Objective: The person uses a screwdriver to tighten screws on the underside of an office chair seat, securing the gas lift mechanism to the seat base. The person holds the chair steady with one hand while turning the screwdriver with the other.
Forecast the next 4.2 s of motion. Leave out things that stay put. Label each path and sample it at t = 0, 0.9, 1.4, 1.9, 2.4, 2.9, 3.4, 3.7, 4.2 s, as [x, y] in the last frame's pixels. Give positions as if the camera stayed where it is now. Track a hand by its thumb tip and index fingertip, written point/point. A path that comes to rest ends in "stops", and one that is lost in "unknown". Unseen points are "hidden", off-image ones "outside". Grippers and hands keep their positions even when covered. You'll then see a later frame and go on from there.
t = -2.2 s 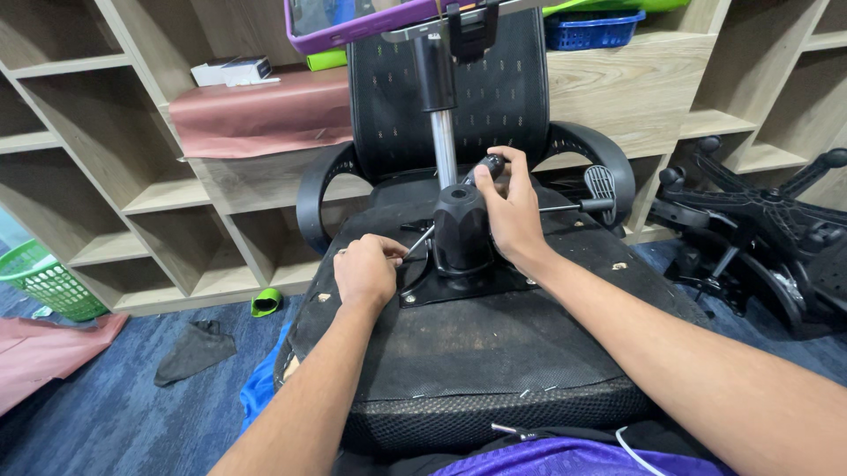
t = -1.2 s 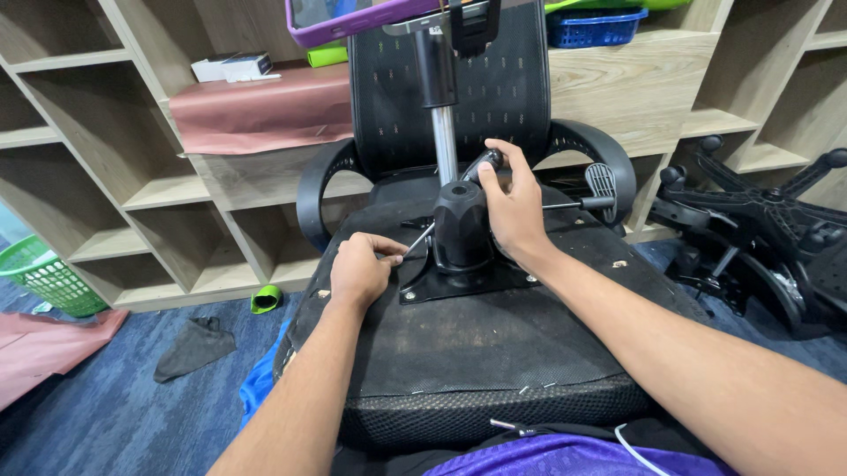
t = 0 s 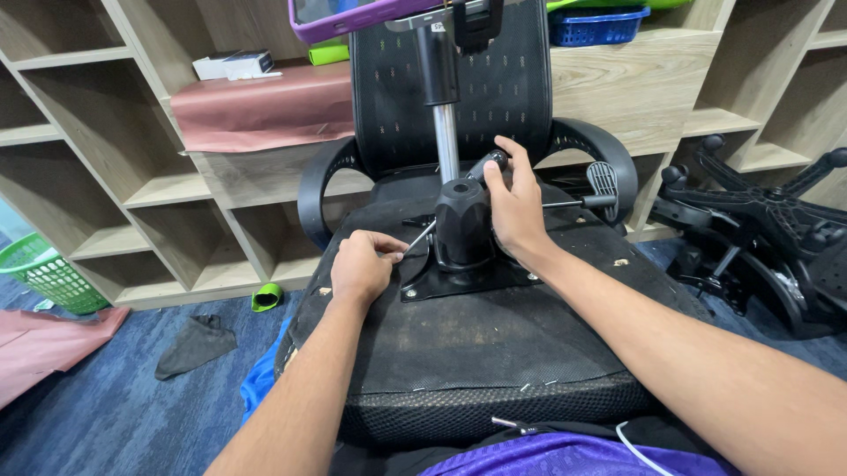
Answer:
right hand: [490, 160]/[494, 137] [486, 168]/[499, 145] [480, 168]/[485, 156] [488, 167]/[487, 155] [490, 165]/[498, 140] [482, 166]/[486, 149] [486, 163]/[482, 156] [486, 165]/[488, 149] [490, 164]/[484, 158]

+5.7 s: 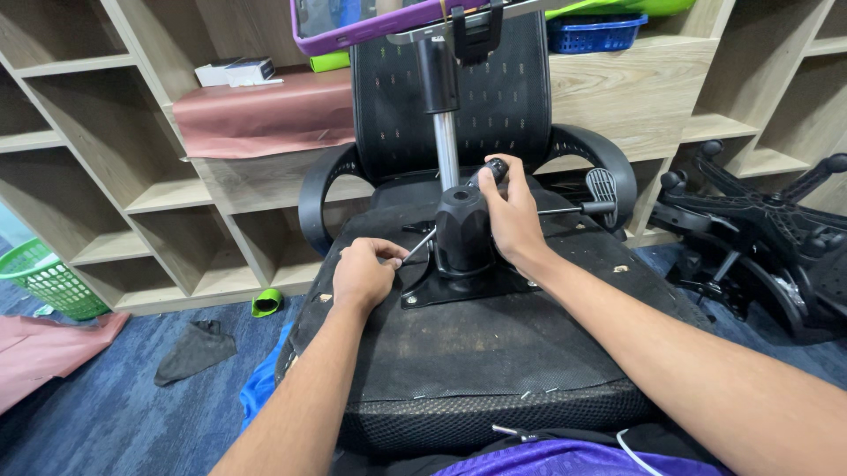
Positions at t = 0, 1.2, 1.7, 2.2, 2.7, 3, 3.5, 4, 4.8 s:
right hand: [483, 173]/[486, 162] [492, 170]/[491, 145] [485, 171]/[489, 145] [477, 174]/[482, 147] [481, 174]/[484, 149] [491, 173]/[494, 143] [481, 170]/[485, 146] stops

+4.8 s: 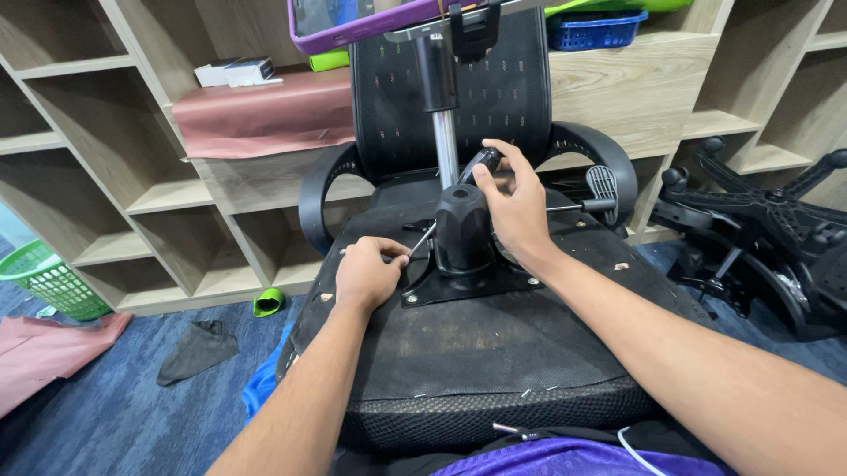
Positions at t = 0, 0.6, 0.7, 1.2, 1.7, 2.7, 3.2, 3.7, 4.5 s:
right hand: [478, 171]/[482, 143] [487, 165]/[485, 137] [486, 167]/[485, 142] [493, 167]/[492, 141] [484, 166]/[485, 145] [480, 168]/[478, 146] [485, 165]/[479, 135] [486, 166]/[481, 136] [496, 161]/[490, 139]

